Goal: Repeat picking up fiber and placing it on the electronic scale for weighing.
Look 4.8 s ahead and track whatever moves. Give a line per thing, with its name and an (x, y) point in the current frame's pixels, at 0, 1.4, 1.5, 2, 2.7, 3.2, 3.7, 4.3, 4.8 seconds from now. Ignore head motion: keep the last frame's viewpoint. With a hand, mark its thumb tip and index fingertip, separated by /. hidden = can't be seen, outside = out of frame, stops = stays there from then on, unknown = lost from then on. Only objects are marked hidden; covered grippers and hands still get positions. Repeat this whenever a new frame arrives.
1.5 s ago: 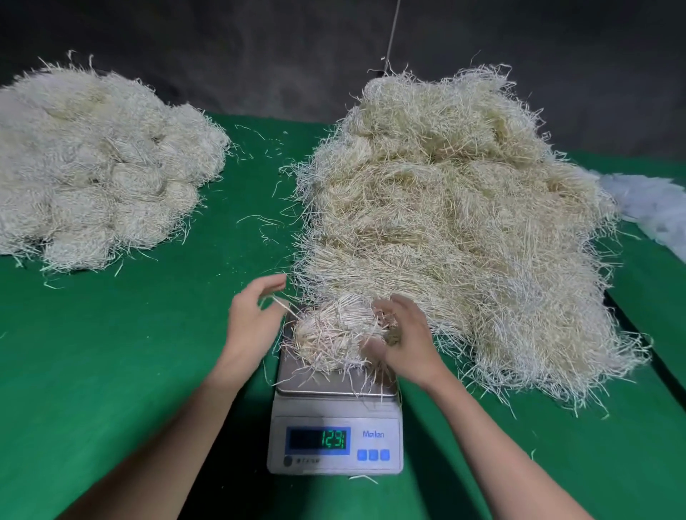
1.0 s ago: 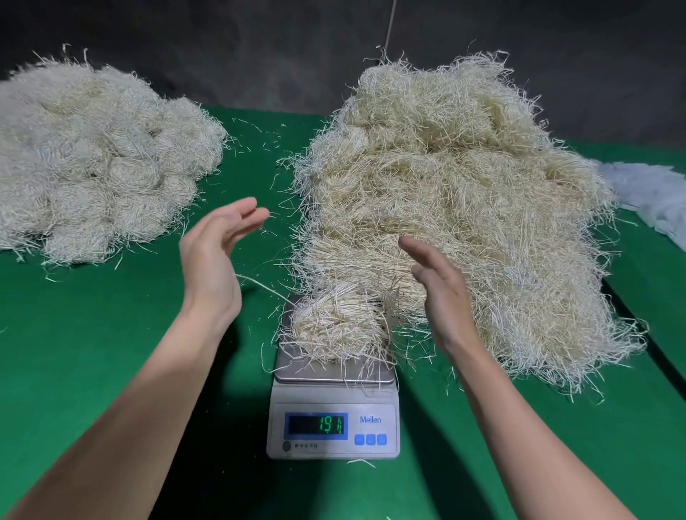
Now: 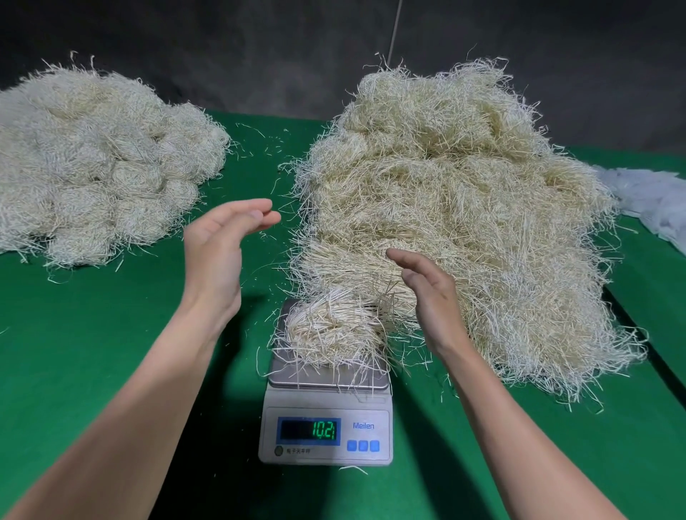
ball of pale fiber: (332, 331) (391, 237) (383, 236) (362, 235) (383, 245) (389, 236) (399, 251) (378, 250) (375, 243)
left hand: (259, 215)/(271, 206) (371, 198)/(389, 219) (372, 201)/(366, 198) (356, 230)/(361, 236) (364, 229)/(365, 244) (365, 206)/(373, 211) (379, 228)/(394, 234) (373, 241)/(369, 226) (336, 206)/(347, 228)
right hand: (400, 272)/(387, 251) (378, 197)/(375, 182) (375, 215)/(366, 211) (374, 228)/(367, 239) (392, 212)/(405, 185) (380, 220)/(371, 221) (395, 220)/(388, 241) (352, 233)/(338, 201) (372, 240)/(367, 258)

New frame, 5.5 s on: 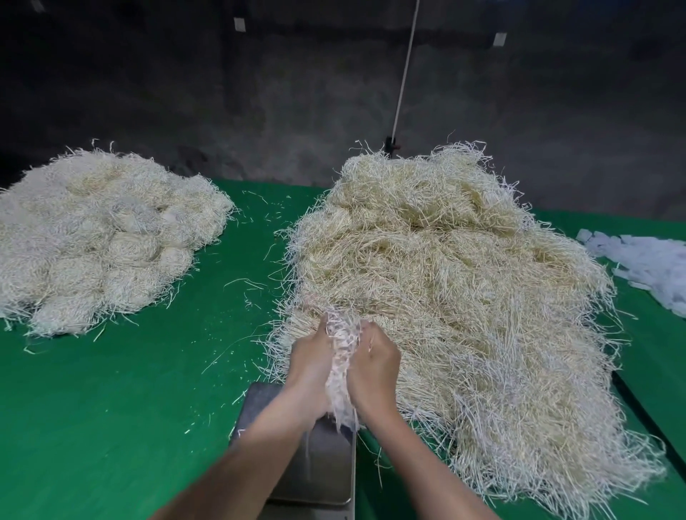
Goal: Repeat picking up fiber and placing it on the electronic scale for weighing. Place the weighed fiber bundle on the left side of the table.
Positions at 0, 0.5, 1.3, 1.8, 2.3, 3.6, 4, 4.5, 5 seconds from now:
ball of pale fiber: (342, 362) (357, 327) (324, 349) (313, 348) (322, 380) hidden hidden (106, 211) hidden
left hand: (329, 324)/(341, 337) (338, 303)/(350, 318) (308, 296)/(313, 325) (312, 309)/(323, 340) (326, 317)/(290, 339) unknown
right hand: (363, 325)/(352, 338) (388, 293)/(375, 296) (354, 311)/(353, 289) (322, 322)/(317, 333) (334, 342)/(337, 327) unknown

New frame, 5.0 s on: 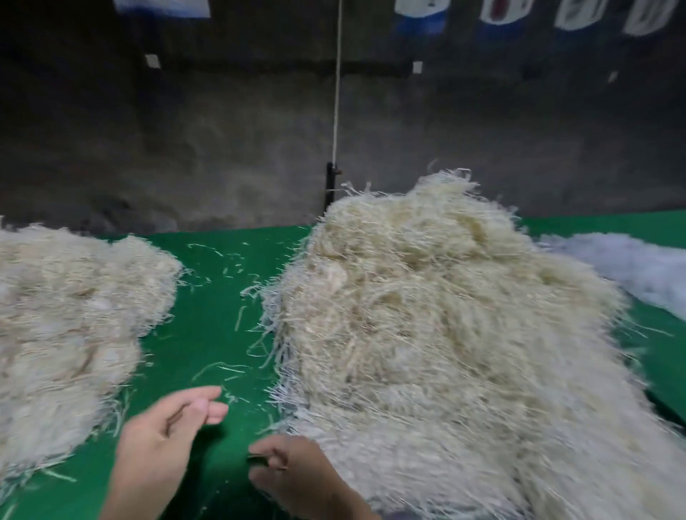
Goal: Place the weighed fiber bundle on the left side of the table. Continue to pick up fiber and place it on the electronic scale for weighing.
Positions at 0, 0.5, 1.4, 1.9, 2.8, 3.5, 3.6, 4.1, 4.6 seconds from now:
loose bundle of pale fiber: hidden hidden (549, 317) (510, 291) (543, 296) (457, 267) (485, 271) (490, 293) (390, 304)

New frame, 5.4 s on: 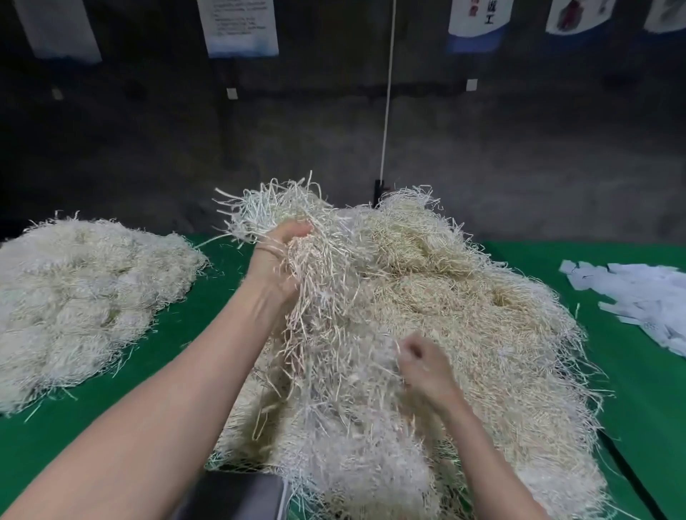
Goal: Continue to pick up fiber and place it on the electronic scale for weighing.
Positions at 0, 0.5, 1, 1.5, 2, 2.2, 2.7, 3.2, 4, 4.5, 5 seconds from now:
loose bundle of pale fiber: (300, 236) (352, 311) (311, 278) (314, 269) (356, 341) (337, 335) (231, 262) (220, 377) (212, 460) (226, 507) outside
left hand: (324, 229)/(303, 212) (336, 348)/(355, 304) (270, 288)/(285, 278) (287, 275)/(286, 281) (343, 352)/(337, 342) (304, 322)/(301, 327) (228, 289)/(217, 287) (179, 363)/(189, 346) (168, 456)/(168, 424) (151, 501)/(159, 454) (98, 455)/(108, 437)
right hand: (396, 353)/(394, 347) (385, 348)/(384, 318) (437, 389)/(420, 385) (377, 351)/(403, 253) (379, 343)/(373, 358) (357, 353)/(353, 358) (413, 378)/(405, 387) (66, 401)/(205, 358) (147, 482)/(240, 412) outside/(247, 504) outside/(283, 472)

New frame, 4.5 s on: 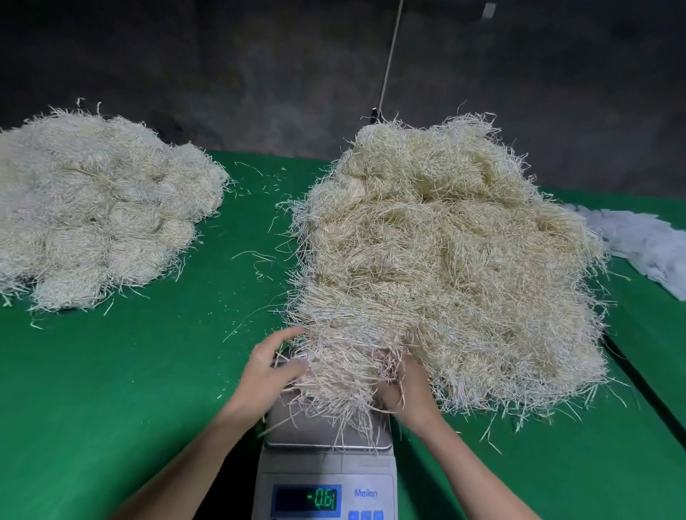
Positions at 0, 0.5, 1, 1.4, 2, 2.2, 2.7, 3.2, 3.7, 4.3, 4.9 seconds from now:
small tuft of pale fiber: hidden hidden hidden hidden hidden hidden (451, 335) (500, 284) (531, 248) (475, 198) (488, 190)
left hand: (307, 360)/(309, 326) (271, 322)/(283, 306) (275, 310)/(290, 299) (277, 311)/(292, 301) (310, 296)/(327, 293) (359, 277)/(370, 273) (452, 271)/(459, 261) (456, 300)/(444, 282) (524, 262)/(498, 210) (501, 179)/(518, 192) (522, 180)/(533, 194)
right hand: (372, 376)/(374, 366) (401, 393)/(403, 343) (415, 323)/(398, 297) (412, 324)/(398, 299) (446, 318)/(432, 296) (491, 316)/(485, 295) (465, 327)/(457, 313) (536, 252)/(543, 247) (529, 223)/(533, 217) (476, 286)/(484, 262) (472, 298)/(464, 283)

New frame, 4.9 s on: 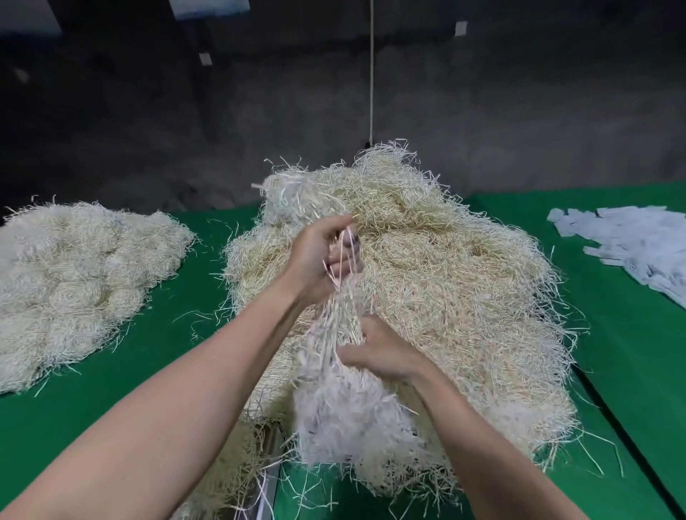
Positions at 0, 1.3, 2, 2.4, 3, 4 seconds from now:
small tuft of pale fiber: (325, 236) (324, 297) (342, 238) (353, 315) (211, 206) (177, 347)
left hand: (353, 222)/(349, 238) (322, 279)/(314, 275) (343, 236)/(337, 231) (358, 329)/(345, 333) (229, 188)/(222, 191) (190, 367)/(194, 346)
right hand: (336, 359)/(341, 337) (401, 354)/(394, 305) (301, 320)/(315, 299) (370, 318)/(357, 299) (439, 362)/(430, 343) (157, 342)/(199, 314)

